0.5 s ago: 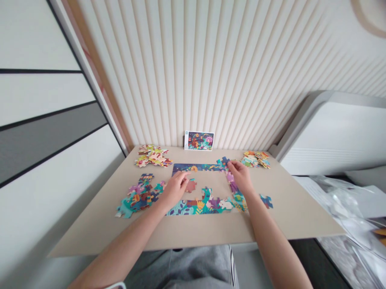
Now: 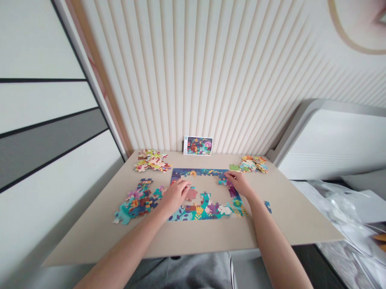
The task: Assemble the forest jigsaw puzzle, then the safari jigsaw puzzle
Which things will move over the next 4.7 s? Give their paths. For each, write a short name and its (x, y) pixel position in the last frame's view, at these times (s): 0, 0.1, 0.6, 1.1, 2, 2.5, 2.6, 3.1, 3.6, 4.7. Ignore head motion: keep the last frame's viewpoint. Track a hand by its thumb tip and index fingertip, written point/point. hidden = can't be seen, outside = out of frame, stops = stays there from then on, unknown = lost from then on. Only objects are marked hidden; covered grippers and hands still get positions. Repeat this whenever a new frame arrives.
right hand: (227, 175)/(224, 177) (225, 177)/(222, 178) (220, 189)/(221, 181) (220, 188)/(218, 181) (225, 184)/(222, 182) (226, 184)/(221, 183) (227, 182)/(221, 181) (228, 181)/(225, 180) (226, 182)/(226, 180) (228, 178)/(225, 175)

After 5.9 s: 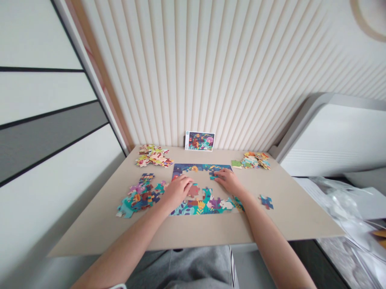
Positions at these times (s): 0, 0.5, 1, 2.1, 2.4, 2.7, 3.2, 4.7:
reddish-brown puzzle piece: (194, 190) (194, 190) (194, 190) (199, 187) (202, 184) (204, 183) (202, 190) (195, 203)
left hand: (191, 183)/(194, 184) (191, 183)/(194, 184) (191, 183)/(194, 184) (196, 183)/(197, 180) (187, 173)/(189, 172) (174, 169)/(179, 166) (157, 208)/(163, 199) (140, 207)/(140, 190)
right hand: (216, 179)/(213, 175) (216, 178)/(213, 174) (215, 177)/(213, 175) (207, 184)/(203, 181) (208, 181)/(204, 180) (209, 179)/(205, 178) (206, 184)/(203, 182) (196, 195)/(193, 195)

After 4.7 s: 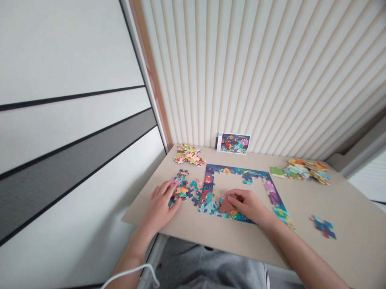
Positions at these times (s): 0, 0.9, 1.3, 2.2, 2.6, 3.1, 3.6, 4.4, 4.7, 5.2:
dark blue patterned puzzle piece: (197, 197) (202, 199) (222, 195) (220, 176) (220, 175) stops
left hand: (178, 198)/(178, 183) (201, 205)/(206, 191) (214, 203)/(221, 190) (209, 205)/(213, 201) unknown
right hand: (229, 198)/(225, 198) (225, 205)/(219, 207) (227, 195)/(225, 193) (223, 176)/(222, 172) (220, 175)/(223, 178) (219, 175)/(221, 172) (218, 176)/(218, 176) (220, 179)/(217, 175) (220, 179)/(215, 176) (224, 197)/(222, 192)

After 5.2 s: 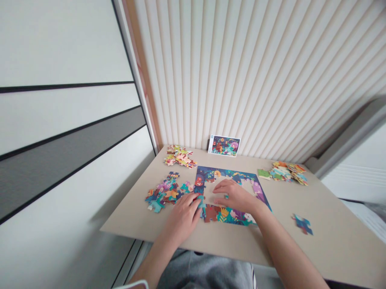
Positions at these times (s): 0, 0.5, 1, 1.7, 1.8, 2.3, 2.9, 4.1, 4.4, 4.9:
reddish-brown puzzle piece: (212, 213) (210, 212) (211, 188) stops
orange animal puzzle piece: (172, 194) (172, 194) (172, 194) (172, 194) (172, 194) (172, 194) (172, 194) (173, 194) (191, 191) (217, 181)
left hand: (199, 208)/(204, 201) (199, 208)/(204, 201) (198, 207)/(204, 200) (200, 208)/(204, 200) (200, 208)/(204, 201) (199, 208)/(204, 200) (199, 208)/(203, 200) (168, 199)/(173, 188) (187, 200)/(189, 196) (204, 206)/(208, 204)
right hand: (215, 200)/(213, 195) (213, 223)/(210, 209) (214, 183)/(213, 183) (210, 184)/(213, 183) (210, 184)/(213, 186) (209, 184)/(209, 185) (218, 189)/(216, 189) (223, 181)/(221, 184) (214, 189)/(212, 194) (221, 183)/(221, 192)

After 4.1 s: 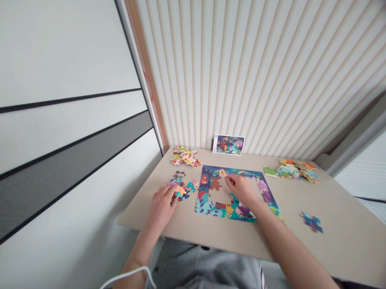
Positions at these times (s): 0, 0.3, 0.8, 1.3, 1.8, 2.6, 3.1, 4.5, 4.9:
orange animal puzzle piece: (180, 191) (196, 188) (221, 179) (215, 193) (222, 191) (225, 191) (225, 191) (225, 185) (224, 186)
left hand: (175, 196)/(179, 186) (193, 196)/(194, 192) (208, 202)/(212, 201) (208, 204)/(210, 196) (208, 205)/(211, 199) stops
right hand: (228, 179)/(225, 182) (218, 187)/(216, 191) (225, 181)/(226, 189) (221, 192)/(215, 194) (227, 189)/(222, 191) (231, 190)/(228, 191) (230, 188)/(227, 190) (229, 184)/(227, 183) (227, 184)/(227, 184)

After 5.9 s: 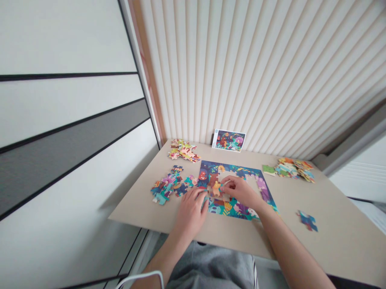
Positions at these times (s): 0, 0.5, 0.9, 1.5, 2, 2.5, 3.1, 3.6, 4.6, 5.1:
orange animal puzzle piece: (217, 189) (201, 200) (193, 204) (193, 204) (195, 204) (188, 197) (186, 196) (187, 197) (230, 183) (224, 193)
brown and yellow puzzle piece: hidden hidden (160, 191) (205, 190) (220, 183) stops
left hand: (206, 201)/(210, 194) (165, 190)/(159, 182) (166, 186)/(166, 180) (202, 189)/(207, 182) (200, 203)/(205, 191) (189, 200)/(193, 191) (188, 202)/(190, 189) (187, 202)/(187, 192) (202, 207)/(206, 199) (202, 208)/(207, 201)
right hand: (221, 189)/(221, 187) (206, 201)/(204, 199) (207, 198)/(201, 197) (203, 202)/(201, 190) (225, 179)/(227, 189) (228, 181)/(228, 183) (224, 180)/(229, 180) (222, 184)/(220, 187) (235, 183)/(232, 177) (229, 192)/(228, 190)

